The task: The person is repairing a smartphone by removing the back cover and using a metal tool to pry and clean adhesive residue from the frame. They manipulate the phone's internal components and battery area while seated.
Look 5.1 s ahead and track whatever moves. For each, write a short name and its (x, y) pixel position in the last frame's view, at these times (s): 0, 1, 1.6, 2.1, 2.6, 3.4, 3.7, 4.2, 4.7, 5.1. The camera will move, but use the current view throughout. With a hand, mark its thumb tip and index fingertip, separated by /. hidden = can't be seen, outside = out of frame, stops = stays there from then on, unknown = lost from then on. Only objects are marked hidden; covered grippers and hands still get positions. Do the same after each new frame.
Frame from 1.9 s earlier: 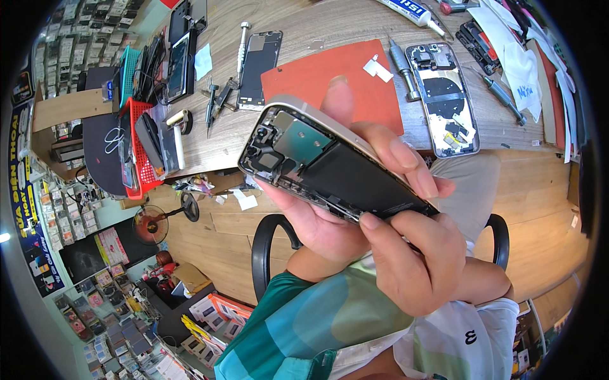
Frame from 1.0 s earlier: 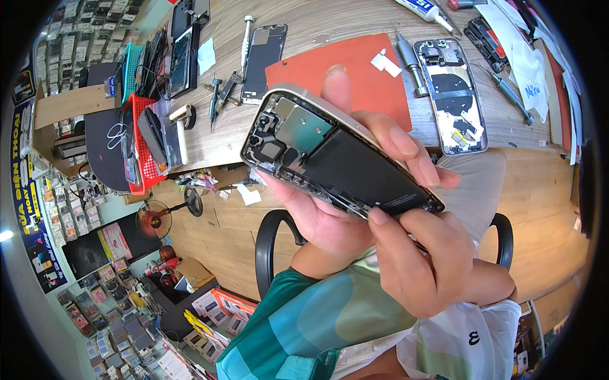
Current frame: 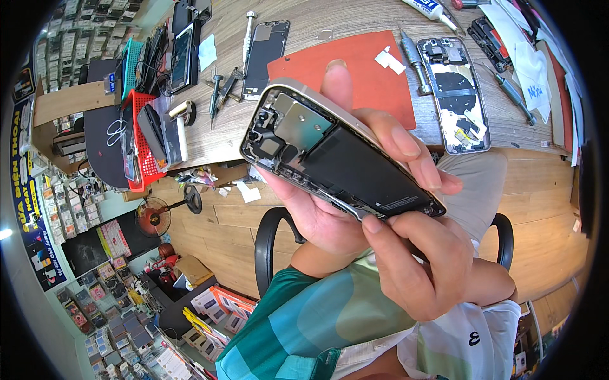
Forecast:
opened smartphone with exposed battery: (341, 157) (341, 153) (334, 155) (332, 159) (333, 157) (338, 170) (338, 165) (339, 161) (332, 153) (332, 150)
left hand: (243, 177)/(303, 60) (257, 174)/(301, 59) (240, 193)/(284, 69) (249, 193)/(275, 73) (252, 184)/(290, 70) (244, 196)/(297, 71) (243, 201)/(302, 70) (244, 196)/(306, 68) (239, 194)/(294, 69) (240, 192)/(295, 69)
right hand: (378, 227)/(368, 218) (380, 224)/(368, 215) (366, 223)/(368, 210) (366, 227)/(369, 209) (366, 226)/(368, 209) (359, 231)/(368, 221) (359, 229)/(369, 212) (358, 227)/(371, 213) (386, 220)/(378, 214) (395, 221)/(381, 210)

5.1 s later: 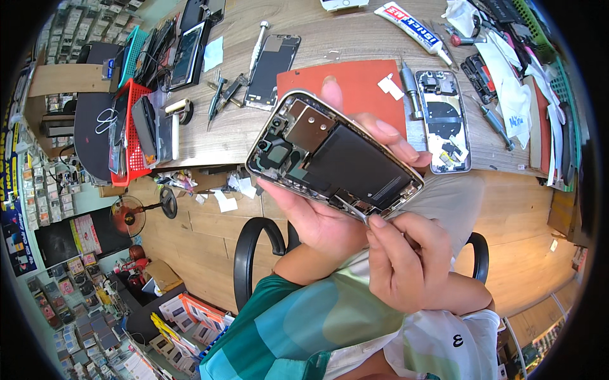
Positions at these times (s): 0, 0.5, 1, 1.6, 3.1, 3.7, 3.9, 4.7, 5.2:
opened smartphone with exposed battery: (335, 160) (343, 158) (349, 158) (347, 155) (348, 162) (349, 160) stops
left hand: (241, 192)/(311, 83) (251, 183)/(329, 88) (257, 179)/(341, 88) (255, 178)/(339, 87) (256, 181)/(347, 85) (256, 180)/(351, 84) (257, 180)/(351, 86) (258, 176)/(355, 85) (262, 171)/(356, 83)
right hand: (384, 229)/(375, 216) (375, 224)/(370, 213) stops

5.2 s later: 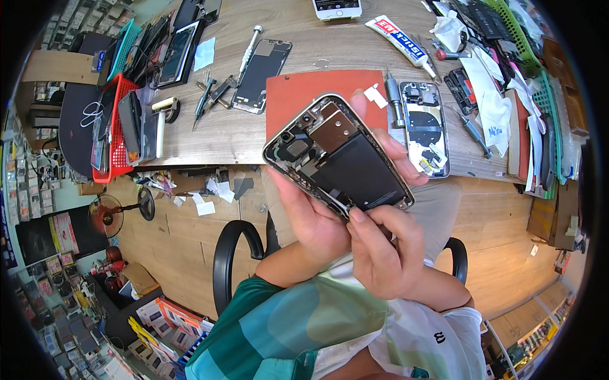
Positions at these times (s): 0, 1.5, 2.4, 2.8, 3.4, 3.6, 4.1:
opened smartphone with exposed battery: (337, 160) (340, 161) (337, 151) (341, 149) (339, 141) (341, 138) (316, 106)
metal tweezers: (348, 212) (354, 218) (347, 210) (357, 201) (421, 152) (444, 137) (484, 109)
left hand: (249, 171)/(345, 90) (244, 175)/(355, 90) (258, 155)/(337, 90) (274, 143)/(340, 91) (275, 131)/(337, 81) (274, 129)/(336, 77) (247, 107)/(305, 51)
right hand: (358, 222)/(355, 210) (357, 225)/(356, 216) (358, 224)/(354, 211) (359, 216)/(364, 197) (434, 177)/(428, 144) (456, 163)/(447, 128) (496, 123)/(485, 98)

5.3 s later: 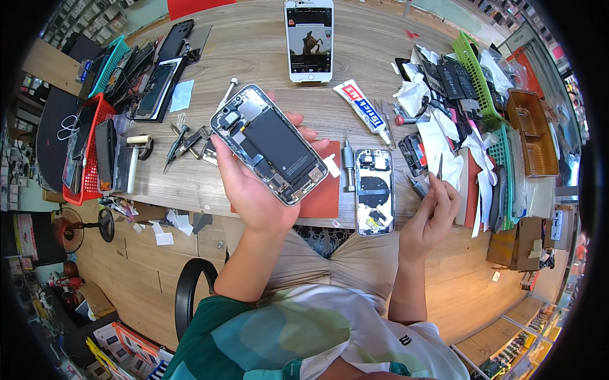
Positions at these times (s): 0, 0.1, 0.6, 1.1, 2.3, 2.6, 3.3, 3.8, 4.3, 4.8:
opened smartphone with exposed battery: (269, 143) (270, 145) (276, 143) (284, 150) stops
metal tweezers: (439, 176) (439, 176) (439, 170) (438, 169) (409, 176) (401, 178) stops
left hand: (213, 139)/(268, 96) (214, 140)/(269, 97) (223, 128)/(285, 91) (232, 126)/(305, 91) stops
right hand: (432, 191)/(434, 174) (433, 192)/(434, 174) (433, 186)/(433, 169) (433, 186)/(433, 169) (421, 180)/(419, 162) (413, 185)/(411, 162) (414, 181)/(414, 163) stops

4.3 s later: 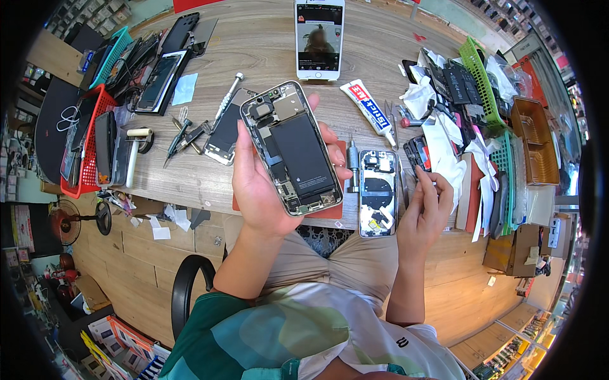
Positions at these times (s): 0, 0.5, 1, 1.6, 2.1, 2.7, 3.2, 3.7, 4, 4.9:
opened smartphone with exposed battery: (292, 149) (292, 149) (296, 150) (298, 158) (300, 162) (303, 153) (300, 153) (220, 152) (231, 172) (287, 176)
left hand: (238, 123)/(310, 96) (238, 123)/(309, 96) (240, 122)/(315, 96) (238, 126)/(324, 103) (238, 125)/(326, 100) (244, 123)/(326, 102) (239, 123)/(321, 103) (155, 124)/(239, 126) (177, 122)/(248, 132) (303, 218)/(262, 139)
right hand: (418, 186)/(419, 168) (419, 186)/(420, 168) (421, 185)/(420, 168) (424, 185)/(422, 167) (426, 186)/(424, 169) (425, 184)/(423, 168) (423, 185)/(420, 168) (422, 182)/(422, 166) (421, 183)/(421, 167) (339, 174)/(351, 165)

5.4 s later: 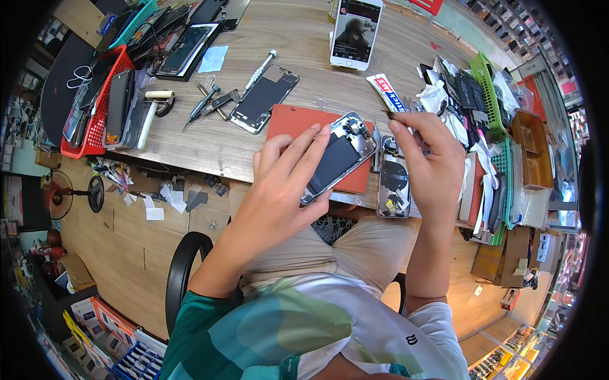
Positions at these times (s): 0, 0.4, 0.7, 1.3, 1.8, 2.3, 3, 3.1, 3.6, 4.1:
opened smartphone with exposed battery: (333, 157) (319, 168) (323, 155) stops
small silver metal shield plate: (388, 113) (296, 112) (300, 110) (293, 118) stops
left hand: (320, 194)/(327, 131) (311, 206)/(299, 146) (300, 194)/(284, 143) (302, 199)/(292, 148) (285, 180)/(275, 137) (276, 130)/(268, 123) (273, 113)/(269, 109) (275, 112)/(272, 109) (279, 110)/(276, 106) (299, 92)/(293, 84)
right hand: (392, 129)/(396, 121) (316, 119)/(313, 113) (316, 115)/(314, 111) (319, 125)/(317, 119) (442, 154)/(443, 149) (457, 180)/(459, 174) (451, 180)/(454, 173) stops

